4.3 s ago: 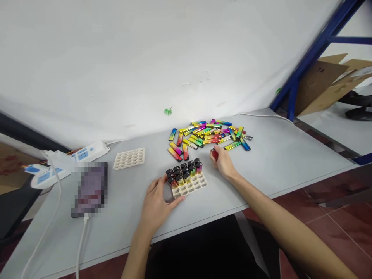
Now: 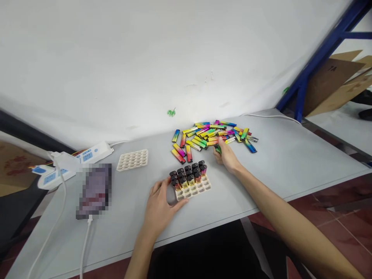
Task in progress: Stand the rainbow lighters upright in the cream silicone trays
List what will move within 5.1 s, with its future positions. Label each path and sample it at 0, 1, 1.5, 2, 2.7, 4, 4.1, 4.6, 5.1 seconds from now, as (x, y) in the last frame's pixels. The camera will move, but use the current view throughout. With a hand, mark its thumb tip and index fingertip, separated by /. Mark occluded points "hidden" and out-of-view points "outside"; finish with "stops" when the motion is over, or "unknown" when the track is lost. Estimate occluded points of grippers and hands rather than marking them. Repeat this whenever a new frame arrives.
rainbow lighter with green top: (218, 149) hidden hidden (218, 152) (208, 174) (205, 175) stops
rainbow lighter with green top: (244, 134) (244, 134) (244, 134) (244, 134) (244, 134) (252, 130) (249, 133) (237, 144) (230, 143)

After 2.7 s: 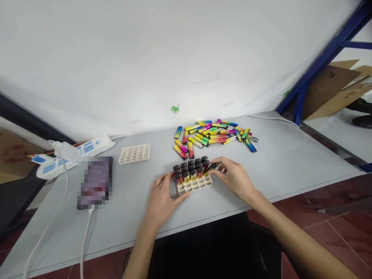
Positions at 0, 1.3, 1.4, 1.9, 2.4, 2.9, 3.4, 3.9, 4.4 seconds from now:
rainbow lighter with green top: (245, 134) (254, 130) (251, 132) (239, 141) (233, 140) (233, 144) (231, 145) (225, 152) (192, 176)
right hand: (209, 170)/(212, 165) (253, 126)/(256, 123) (252, 125)/(249, 124) (238, 129)/(232, 136) (238, 129)/(232, 146) (230, 135)/(234, 149) (229, 136)/(233, 150) (226, 141)/(221, 152) (197, 175)/(198, 166)

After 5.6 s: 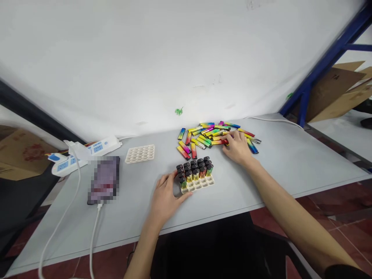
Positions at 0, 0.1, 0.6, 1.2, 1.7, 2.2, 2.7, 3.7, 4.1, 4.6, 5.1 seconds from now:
rainbow lighter with red top: (220, 142) (222, 141) (231, 137) (229, 142) (229, 147) (233, 145) (234, 144) (221, 149) (189, 179) stops
right hand: (225, 145)/(223, 139) (227, 144)/(224, 139) (233, 133)/(233, 139) (228, 137)/(228, 143) (226, 137)/(225, 144) (232, 134)/(235, 149) (234, 132)/(235, 149) (228, 147)/(229, 145) (189, 184)/(192, 178) (194, 183)/(192, 182) (226, 141)/(222, 136)

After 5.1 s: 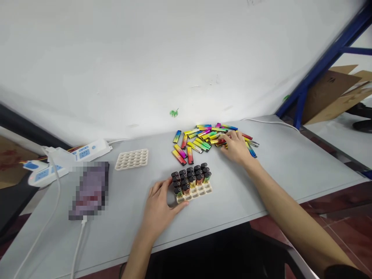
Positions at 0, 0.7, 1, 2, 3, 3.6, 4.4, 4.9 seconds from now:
rainbow lighter with red top: (220, 141) (230, 128) (224, 148) (228, 146) (219, 152) (206, 181) (195, 186) (193, 185)
right hand: (223, 144)/(220, 138) (229, 134)/(226, 132) (221, 144)/(224, 148) (225, 138)/(228, 151) (219, 140)/(214, 154) (208, 187)/(209, 179) (193, 191)/(199, 188) (204, 171)/(203, 166)

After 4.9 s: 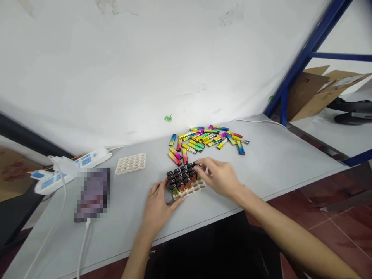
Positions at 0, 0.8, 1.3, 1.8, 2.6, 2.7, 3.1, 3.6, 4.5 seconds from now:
rainbow lighter with magenta top: (220, 137) (220, 138) (209, 145) (211, 143) (211, 148) (210, 148) (212, 150) (214, 148) (215, 148)
right hand: (196, 168)/(196, 165) (213, 145)/(218, 131) (205, 148)/(207, 138) (212, 138)/(207, 146) (208, 140)/(207, 150) (208, 140)/(206, 150) (208, 139)/(210, 154) (211, 139)/(216, 153) (212, 139)/(216, 152)

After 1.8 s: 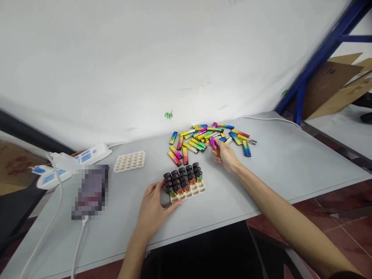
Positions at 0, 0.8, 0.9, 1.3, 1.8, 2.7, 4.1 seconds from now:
rainbow lighter with magenta top: (213, 144) (213, 150) (212, 150) (213, 152) (216, 150) (217, 149) (192, 188)
right hand: (214, 138)/(209, 147) (210, 140)/(209, 151) (209, 140)/(208, 151) (210, 139)/(212, 155) (213, 139)/(218, 154) (215, 139)/(218, 154) (195, 187)/(199, 179)

